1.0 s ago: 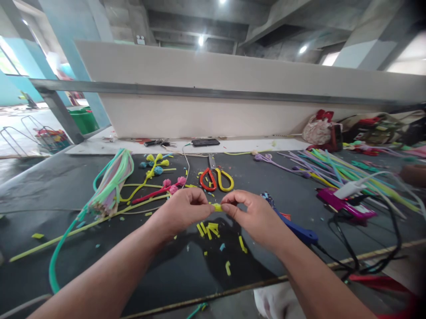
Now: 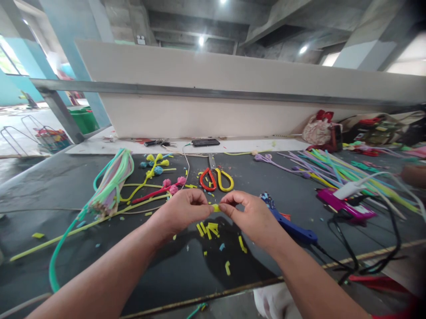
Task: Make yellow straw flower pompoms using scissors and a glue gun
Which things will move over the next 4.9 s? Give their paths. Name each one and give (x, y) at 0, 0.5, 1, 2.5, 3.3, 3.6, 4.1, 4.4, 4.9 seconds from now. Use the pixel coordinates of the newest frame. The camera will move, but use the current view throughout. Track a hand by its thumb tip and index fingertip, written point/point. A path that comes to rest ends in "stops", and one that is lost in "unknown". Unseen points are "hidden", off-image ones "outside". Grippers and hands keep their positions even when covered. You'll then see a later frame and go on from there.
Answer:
short yellow pipe-cleaner piece: (242, 245) (242, 245) (242, 245) (235, 205) hidden hidden hidden hidden hidden
left hand: (216, 208)/(203, 213) (214, 207)/(203, 211) (212, 204)/(204, 213) (217, 215)/(211, 219) (217, 214)/(211, 219) (217, 213)/(210, 218) stops
right hand: (221, 205)/(222, 208) (236, 209)/(235, 215) (246, 242)/(237, 236) (241, 205)/(239, 209) (243, 211)/(232, 216) (242, 212)/(230, 216) (236, 211)/(227, 217) (233, 210)/(227, 197) (222, 211)/(224, 203)

